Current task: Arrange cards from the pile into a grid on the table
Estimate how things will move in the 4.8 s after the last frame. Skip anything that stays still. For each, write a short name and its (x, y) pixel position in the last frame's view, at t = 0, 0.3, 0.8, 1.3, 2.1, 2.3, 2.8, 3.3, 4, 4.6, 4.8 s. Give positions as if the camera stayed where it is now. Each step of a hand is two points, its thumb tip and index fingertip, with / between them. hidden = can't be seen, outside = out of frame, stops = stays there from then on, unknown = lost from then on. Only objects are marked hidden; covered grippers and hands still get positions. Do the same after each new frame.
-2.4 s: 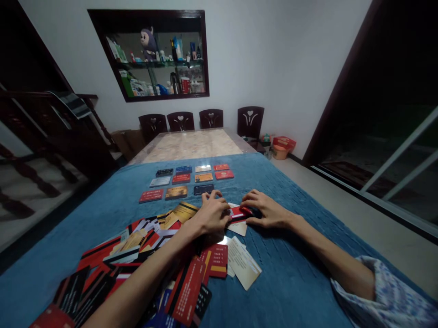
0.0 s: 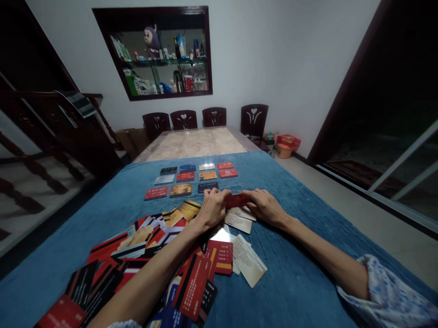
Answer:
red card with black stripe: (237, 200) (237, 200) (237, 197) (238, 196) (237, 189) (235, 185) (230, 171) (227, 164) stops
left hand: (223, 203)/(231, 198) (224, 204)/(232, 198) (222, 201)/(231, 193) (222, 200)/(231, 193) (225, 194)/(229, 184) (225, 192)/(228, 180) (222, 179)/(223, 169) (221, 170)/(221, 163) (220, 167)/(220, 166) stops
right hand: (249, 204)/(239, 196) (248, 204)/(239, 195) (246, 202)/(240, 192) (248, 199)/(242, 188) (245, 195)/(240, 182) (243, 191)/(239, 178) (238, 176)/(232, 165) (235, 168)/(231, 162) (233, 167)/(231, 165) stops

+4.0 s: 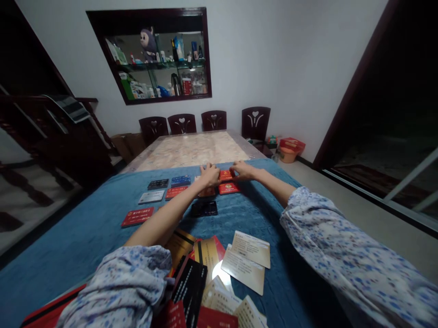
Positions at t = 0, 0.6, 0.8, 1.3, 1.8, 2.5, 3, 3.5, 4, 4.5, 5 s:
black card with white back: (251, 248) (251, 248) (251, 248) (251, 248) (251, 248) (251, 248) (249, 246) (250, 248) (246, 238) (248, 232) (248, 227)
left hand: (219, 180)/(219, 178) (220, 183)/(219, 180) (219, 183)/(218, 181) (216, 181)/(219, 181) (222, 185)/(224, 183) (223, 217)/(231, 215) (238, 253)/(242, 248) (240, 258)/(243, 255) (233, 238)/(241, 239) stops
right hand: (234, 179)/(233, 176) (234, 179)/(231, 178) (233, 177)/(230, 177) (232, 177)/(229, 175) (240, 179)/(235, 179) (247, 208)/(242, 210) (253, 241)/(250, 236) (257, 268)/(249, 246) (259, 242)/(254, 240) (263, 235)/(255, 237) (265, 228)/(261, 229)

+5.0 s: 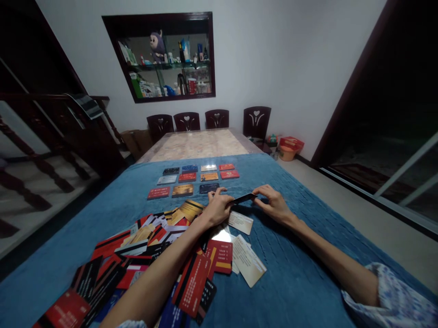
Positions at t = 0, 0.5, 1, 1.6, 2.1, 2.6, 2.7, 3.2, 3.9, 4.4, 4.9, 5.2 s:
black card with white back: (243, 199) (249, 197) (241, 201) (240, 202) (241, 201) (239, 198) (238, 195) (233, 184) stops
left hand: (231, 204)/(236, 207) (225, 201)/(237, 197) (234, 203)/(241, 201) (229, 205)/(235, 197) (230, 207)/(235, 196) (229, 208)/(233, 195) (228, 204)/(232, 192) (225, 191)/(226, 184) (224, 192)/(226, 187) (225, 192)/(226, 189) (223, 191)/(226, 188) (221, 195)/(226, 191)
right hand: (254, 197)/(252, 199) (251, 193)/(248, 192) (243, 200)/(242, 200) (250, 206)/(241, 194) (251, 206)/(241, 192) (248, 204)/(243, 190) (246, 202)/(241, 188) (241, 190)/(235, 179) (238, 191)/(235, 183) (239, 191)/(236, 183) (240, 191)/(236, 181) (242, 190)/(237, 182)

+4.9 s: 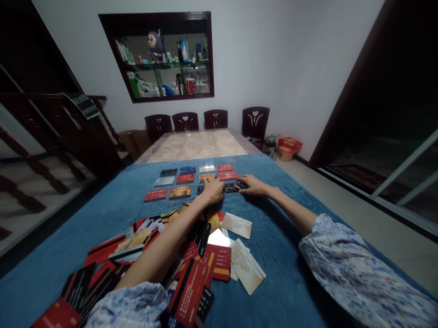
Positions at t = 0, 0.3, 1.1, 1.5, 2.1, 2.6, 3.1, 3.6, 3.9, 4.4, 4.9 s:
black card with white back: (237, 225) (237, 225) (237, 225) (238, 227) (240, 222) (242, 209) (243, 207) (246, 211) (241, 213) (239, 210) (241, 210)
left hand: (222, 193)/(225, 190) (219, 198)/(224, 193) (224, 224)/(228, 223) (231, 233)/(226, 228) (233, 220)/(235, 222) (230, 211)/(236, 213) (229, 212)/(234, 215) (229, 204)/(234, 203) (232, 211)/(239, 209) (225, 209)/(234, 205) (227, 216)/(234, 206)
right hand: (239, 192)/(235, 182) (241, 192)/(235, 184) (241, 223)/(239, 217) (243, 232)/(240, 223) (244, 227)/(240, 221) (249, 211)/(246, 213) (250, 205)/(246, 203) (249, 206)/(245, 204) (245, 209)/(242, 207) (249, 211)/(242, 202) (252, 215)/(241, 201)

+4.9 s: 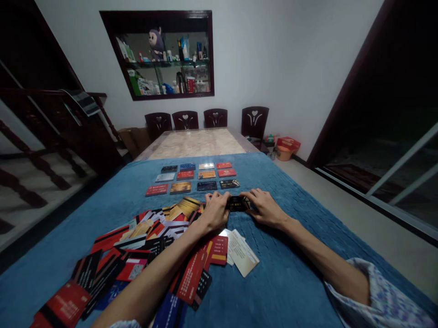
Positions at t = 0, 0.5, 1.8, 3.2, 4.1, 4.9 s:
black card with white back: (237, 203) (237, 204) (231, 182) (230, 184) stops
left hand: (225, 210)/(231, 201) (226, 213)/(231, 199) (223, 188)/(225, 183) (223, 190)/(223, 187) (210, 197)/(213, 194) (182, 210)/(188, 209)
right hand: (248, 209)/(238, 196) (249, 211)/(237, 195) (238, 188)/(233, 179) (239, 190)/(234, 182) (236, 186)/(233, 182) (202, 204)/(201, 202)

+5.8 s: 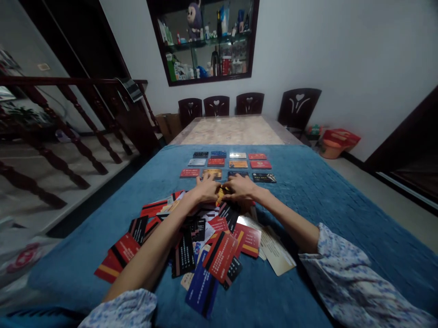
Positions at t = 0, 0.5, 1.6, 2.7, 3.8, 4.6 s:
gold card with black stripe: (221, 193) (221, 191) (222, 186) (222, 174) (223, 183) (221, 183)
left hand: (218, 197)/(222, 189) (216, 195)/(223, 189) (213, 186)/(216, 189) (213, 183)/(216, 183) (212, 185)/(218, 181) (212, 182)/(218, 177)
right hand: (221, 199)/(223, 192) (223, 195)/(225, 190) (230, 191)/(227, 190) (228, 173)/(228, 174) (232, 181)/(226, 177) (231, 187)/(226, 175)

